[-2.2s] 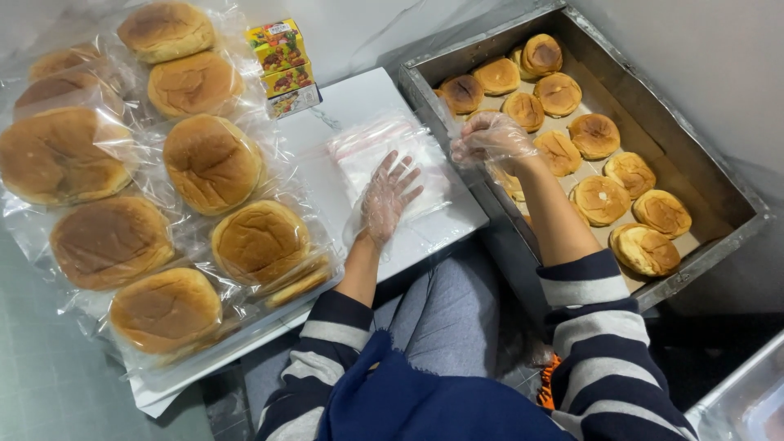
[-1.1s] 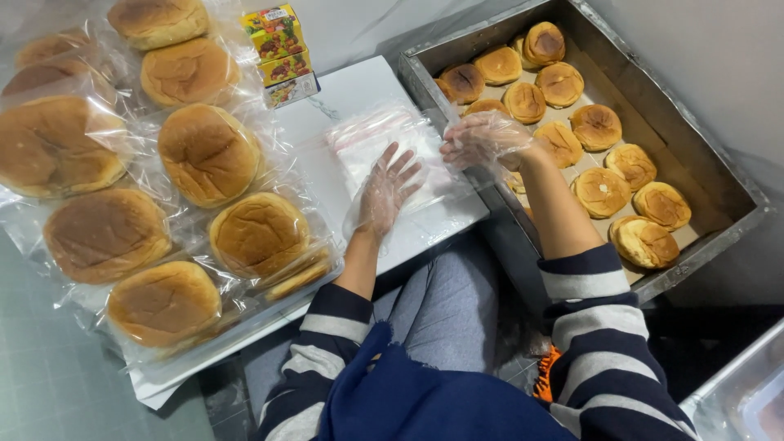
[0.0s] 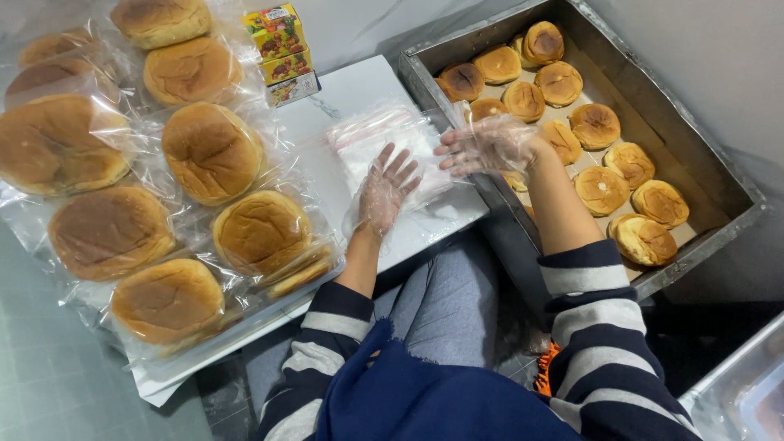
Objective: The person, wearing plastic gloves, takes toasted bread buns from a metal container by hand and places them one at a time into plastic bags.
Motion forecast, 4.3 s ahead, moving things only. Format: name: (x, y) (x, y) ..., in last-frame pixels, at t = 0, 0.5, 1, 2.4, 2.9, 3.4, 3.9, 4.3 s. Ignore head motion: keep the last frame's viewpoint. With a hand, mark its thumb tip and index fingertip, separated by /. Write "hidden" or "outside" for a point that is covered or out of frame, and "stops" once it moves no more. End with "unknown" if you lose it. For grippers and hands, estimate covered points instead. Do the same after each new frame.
clear plastic bag: (419, 159) (420, 158) (414, 157) (423, 174) (424, 169) (426, 190) (406, 169) (405, 164)
left hand: (373, 159)/(389, 143) (380, 159)/(396, 144) (380, 157)/(395, 144) (378, 156)/(400, 139) (376, 158)/(402, 141) (375, 158)/(390, 146) (365, 160)/(375, 159) (369, 158)/(377, 158)
right hand: (473, 142)/(441, 139) (461, 138)/(433, 135) (456, 144)/(446, 131) (505, 168)/(421, 142) (439, 158)/(409, 147) (430, 173)/(407, 181) (471, 145)/(448, 137) (487, 97)/(485, 81)

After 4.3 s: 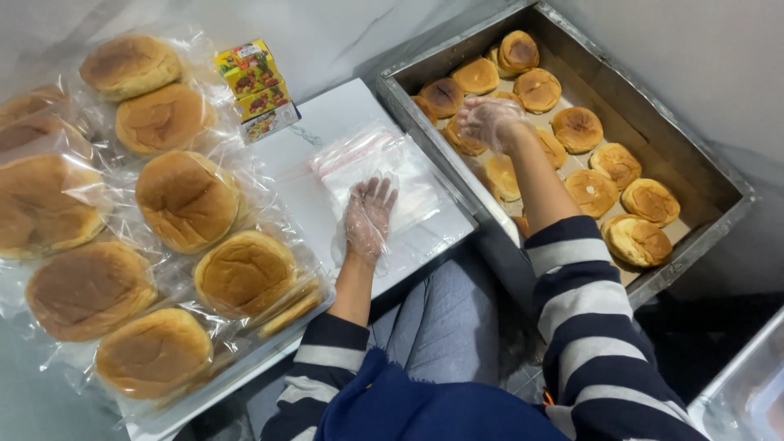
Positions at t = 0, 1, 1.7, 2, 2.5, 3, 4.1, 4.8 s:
toasted bread bun: hidden hidden (486, 100) (473, 135) (459, 164) (444, 157) (393, 180) (412, 184)
clear plastic bag: (390, 190) (389, 189) (392, 190) (392, 189) (392, 190) (403, 189) (395, 185) (410, 188)
left hand: (353, 187)/(362, 186) (356, 188)/(362, 182) (358, 188)/(365, 184) (357, 188)/(365, 187) (359, 187)/(365, 191) (372, 189)/(387, 172) (387, 176)/(389, 170) (371, 186)/(377, 178)
right hand: (466, 115)/(463, 100) (422, 121)/(423, 110) (499, 103)/(504, 103) (498, 125)/(496, 122) (472, 143)/(470, 140) (461, 142)/(467, 140) (445, 143)/(432, 152) (444, 155)/(449, 158)

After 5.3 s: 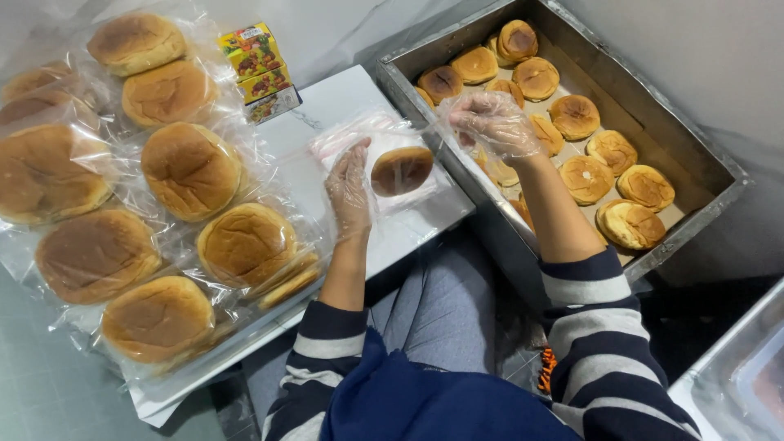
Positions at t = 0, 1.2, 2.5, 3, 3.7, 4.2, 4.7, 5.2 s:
toasted bread bun: (402, 172) (406, 164) (392, 169) (393, 170) (401, 171) (419, 176) (422, 167) (433, 147)
clear plastic bag: (402, 165) (400, 161) (388, 167) (389, 168) (396, 170) (411, 174) (417, 166) (427, 147)
left hand: (361, 147)/(367, 140) (344, 163)/(354, 163) (352, 160)/(358, 171) (344, 165)/(352, 173) (357, 173)/(358, 177) (362, 174)/(374, 178) (370, 174)/(375, 177) (361, 254)/(352, 235)
right hand: (447, 118)/(451, 121) (433, 129)/(431, 127) (428, 136)/(429, 130) (430, 140)/(420, 123) (430, 132)/(428, 129) (429, 123)/(429, 121) (446, 104)/(443, 104) (458, 105)/(460, 110)

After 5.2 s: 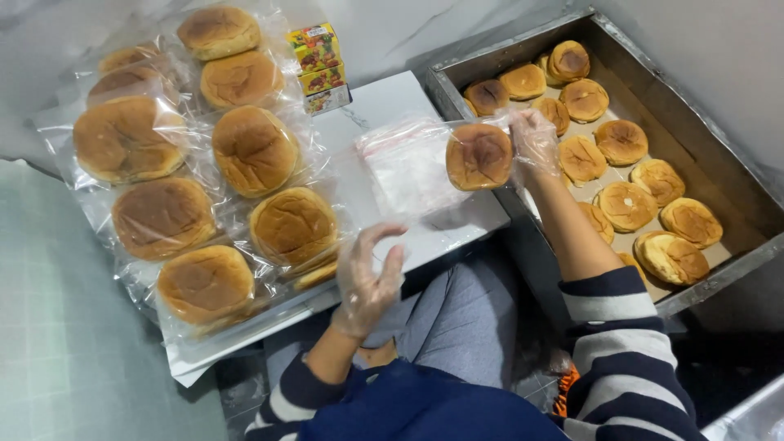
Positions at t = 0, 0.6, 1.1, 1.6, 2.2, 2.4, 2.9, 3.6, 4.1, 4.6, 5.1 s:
toasted bread bun: (479, 156) (412, 93) (275, 34) (242, 73) stops
clear plastic bag: (473, 156) (407, 93) (271, 34) (242, 72) stops
clear plastic bag: hidden hidden hidden hidden hidden hidden (413, 168) (413, 168) (413, 168) (426, 160) (477, 119)
left hand: (402, 247)/(395, 229) (68, 312)/(38, 278) (57, 236)/(53, 205) (96, 299)/(78, 275) (124, 305)/(92, 287) (160, 306)/(123, 286) (385, 277)/(374, 254) (433, 219)/(425, 200) (432, 219)/(424, 199) (432, 218)/(422, 198) (446, 199)/(451, 195)
right hand: (507, 118)/(508, 123) (443, 59)/(445, 62) outside/(321, 2) (272, 18)/(271, 27) (439, 103)/(438, 104) (465, 136)/(462, 132) (463, 162)/(462, 148) (458, 177)/(464, 158) (444, 175)/(447, 155) (466, 149)/(456, 135) (493, 127)/(507, 111)

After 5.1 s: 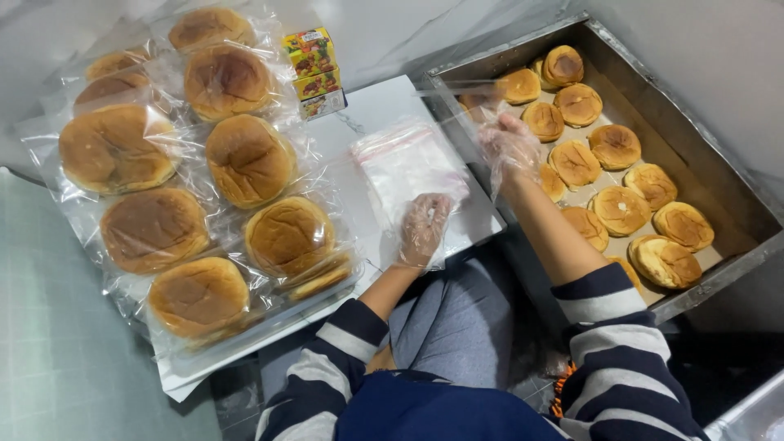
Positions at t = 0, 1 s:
clear plastic bag: (468, 120) (433, 164)
left hand: (438, 201)/(443, 197) (399, 165)/(417, 152)
right hand: (484, 129)/(498, 112) (478, 146)/(483, 137)

